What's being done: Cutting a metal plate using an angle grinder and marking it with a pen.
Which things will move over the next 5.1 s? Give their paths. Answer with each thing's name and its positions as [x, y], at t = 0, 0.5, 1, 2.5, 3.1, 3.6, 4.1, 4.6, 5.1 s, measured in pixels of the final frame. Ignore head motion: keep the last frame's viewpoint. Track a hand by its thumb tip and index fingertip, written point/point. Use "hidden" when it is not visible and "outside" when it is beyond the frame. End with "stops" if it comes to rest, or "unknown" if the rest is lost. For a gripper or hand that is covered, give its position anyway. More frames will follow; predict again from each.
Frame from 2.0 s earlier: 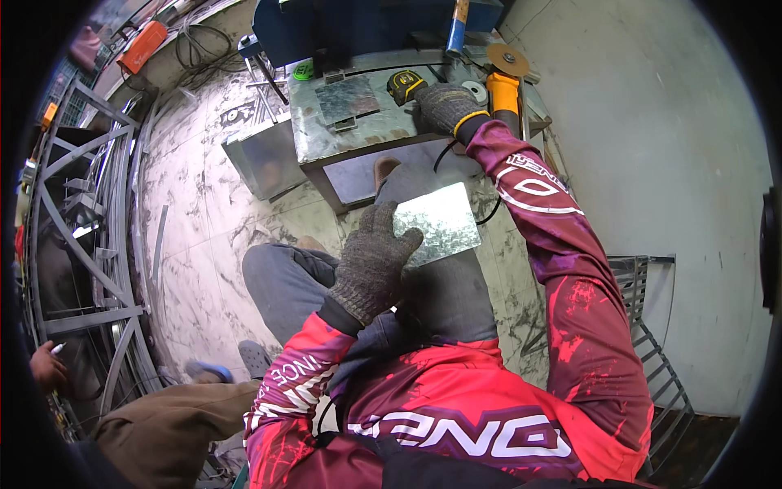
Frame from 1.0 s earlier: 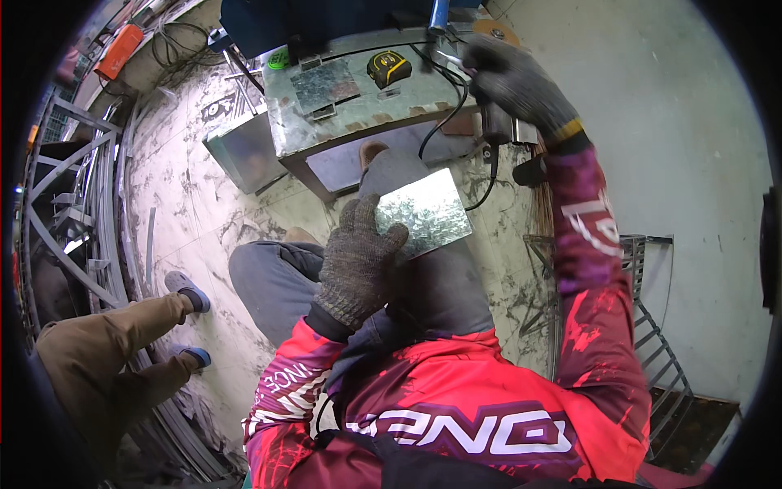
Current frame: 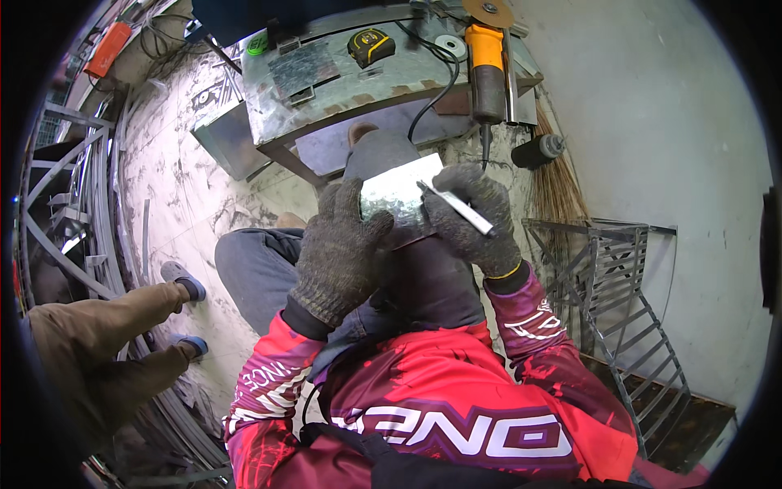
white marker pen: [457, 207] [441, 201] [441, 201] [464, 261] [468, 258] [444, 195] [442, 194] [442, 193] [456, 232]
right hand: [432, 200]/[440, 180] [417, 204]/[424, 181] [416, 203]/[423, 180] [443, 261]/[443, 244] [445, 259]/[450, 238] [421, 193]/[423, 176] [419, 193]/[423, 177] [420, 192]/[422, 176] [434, 235]/[437, 215]

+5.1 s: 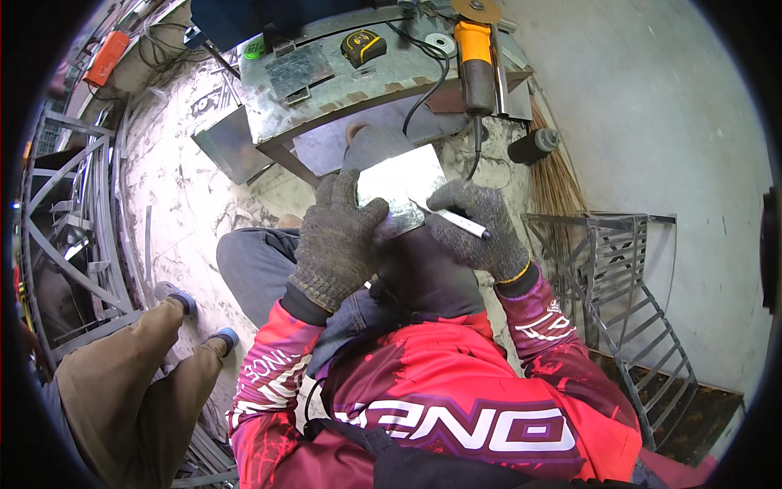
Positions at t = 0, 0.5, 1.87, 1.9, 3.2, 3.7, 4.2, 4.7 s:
shiny rectangular metal plate: [401, 191] [406, 191] [423, 123] [420, 125] outside stops
white marker pen: [452, 220] [494, 179] [513, 139] [511, 140] [456, 120] [468, 133] [474, 155] [438, 164]
left hand: [385, 240]/[378, 206] [377, 236]/[378, 193] [325, 126]/[311, 90] [335, 131]/[322, 88] outside [311, 10]/outside [370, 74]/[363, 70] [395, 169]/[397, 156]
right hand: [430, 224]/[433, 204] [461, 176]/[465, 158] [486, 123]/[496, 110] [482, 123]/[492, 110] [439, 144]/[446, 99] [463, 146]/[463, 130] [472, 172]/[465, 160] [450, 180]/[444, 157]

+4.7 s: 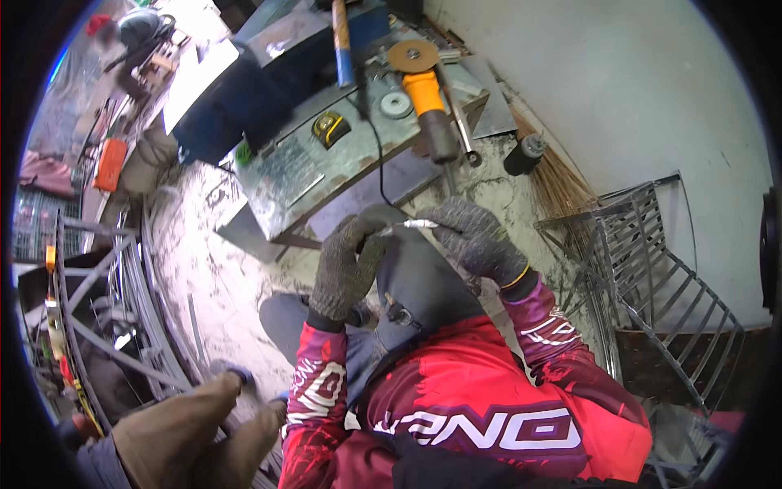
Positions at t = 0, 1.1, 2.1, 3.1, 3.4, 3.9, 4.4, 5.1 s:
white marker pen: [419, 224] [411, 249] hidden hidden hidden hidden hidden hidden
orange angle grinder: [425, 99] [425, 99] [423, 102] [460, 82] [455, 1] [419, 24] [457, 38] [394, 55]
left hand: [383, 240]/[382, 228] [401, 257]/[403, 247] [298, 220]/[297, 205] [392, 194]/[391, 172] [434, 176]/[482, 165] [464, 167]/[470, 147] [476, 99]/[459, 94] [236, 104]/[233, 85]
right hand: [433, 234]/[422, 216] [423, 254]/[410, 242] [413, 150]/[437, 125] [444, 132]/[457, 126] [505, 41]/[476, 69] [482, 12]/[445, 26] [511, 57]/[480, 66] [400, 67]/[415, 54]

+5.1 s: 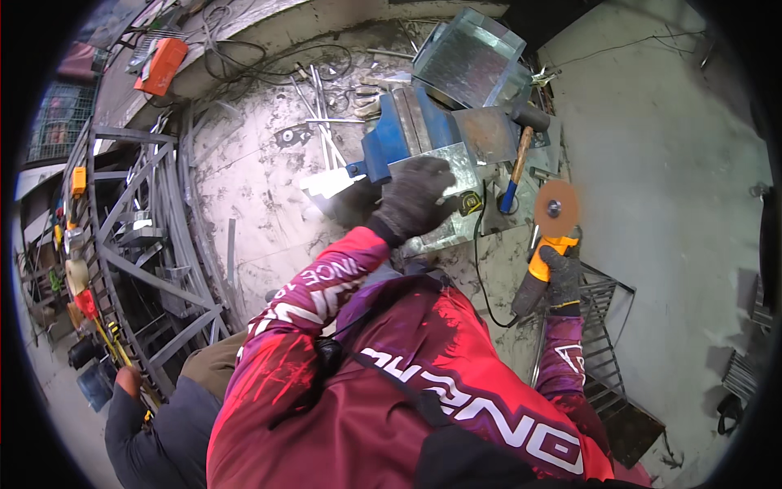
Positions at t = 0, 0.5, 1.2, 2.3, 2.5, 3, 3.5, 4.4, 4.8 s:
orange angle grinder: [547, 258] [512, 242] [511, 242] [498, 239] stops
left hand: [457, 206]/[457, 185] [431, 201]/[434, 173] [433, 190]/[438, 177] stops
right hand: [543, 247]/[550, 232] [496, 250]/[519, 212] [500, 251]/[518, 209] [484, 249]/[500, 208] stops

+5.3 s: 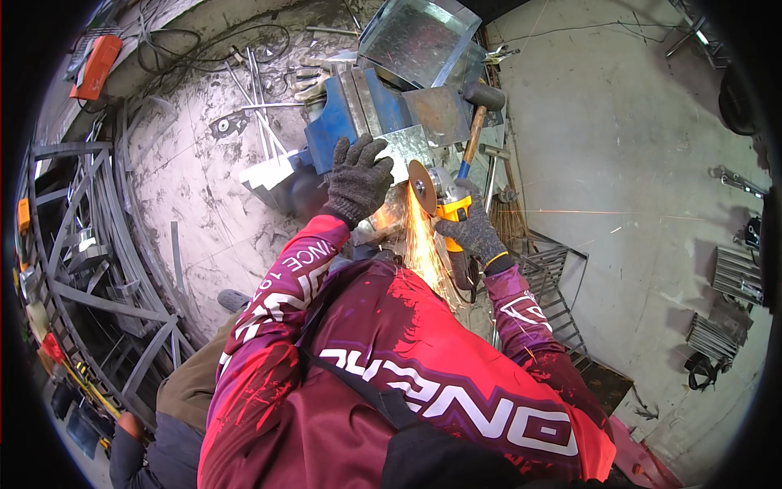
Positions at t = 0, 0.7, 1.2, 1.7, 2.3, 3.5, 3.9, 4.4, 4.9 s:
orange angle grinder: [455, 219] [454, 218] [455, 217] [452, 215] [453, 213] [453, 205] [453, 203] stops
right hand: [437, 227]/[453, 182] [436, 226]/[452, 184] [436, 225]/[453, 182] [436, 222]/[452, 180] [436, 220]/[452, 177] [435, 214]/[451, 170] stops

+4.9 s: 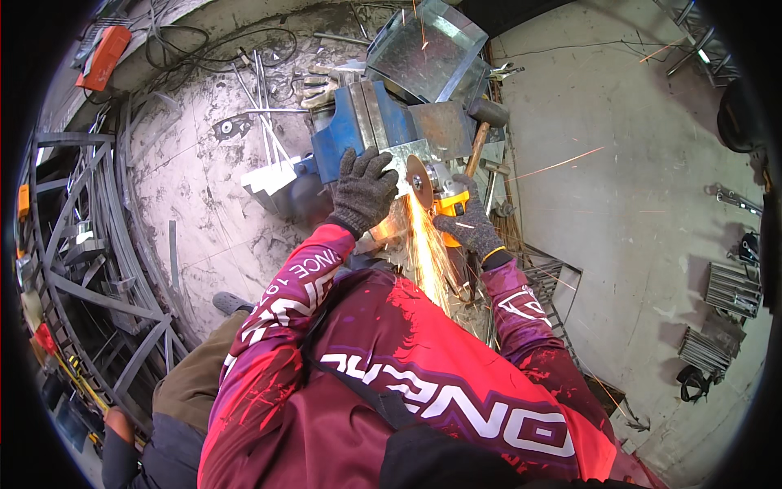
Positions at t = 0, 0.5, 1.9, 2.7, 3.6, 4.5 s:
orange angle grinder: [452, 211] [452, 211] [452, 205] [450, 202] [450, 198] [449, 193]
right hand: [435, 221]/[452, 179] [436, 221]/[452, 179] [433, 215]/[451, 174] [433, 212]/[451, 169] [431, 209]/[450, 166] [430, 204]/[449, 162]

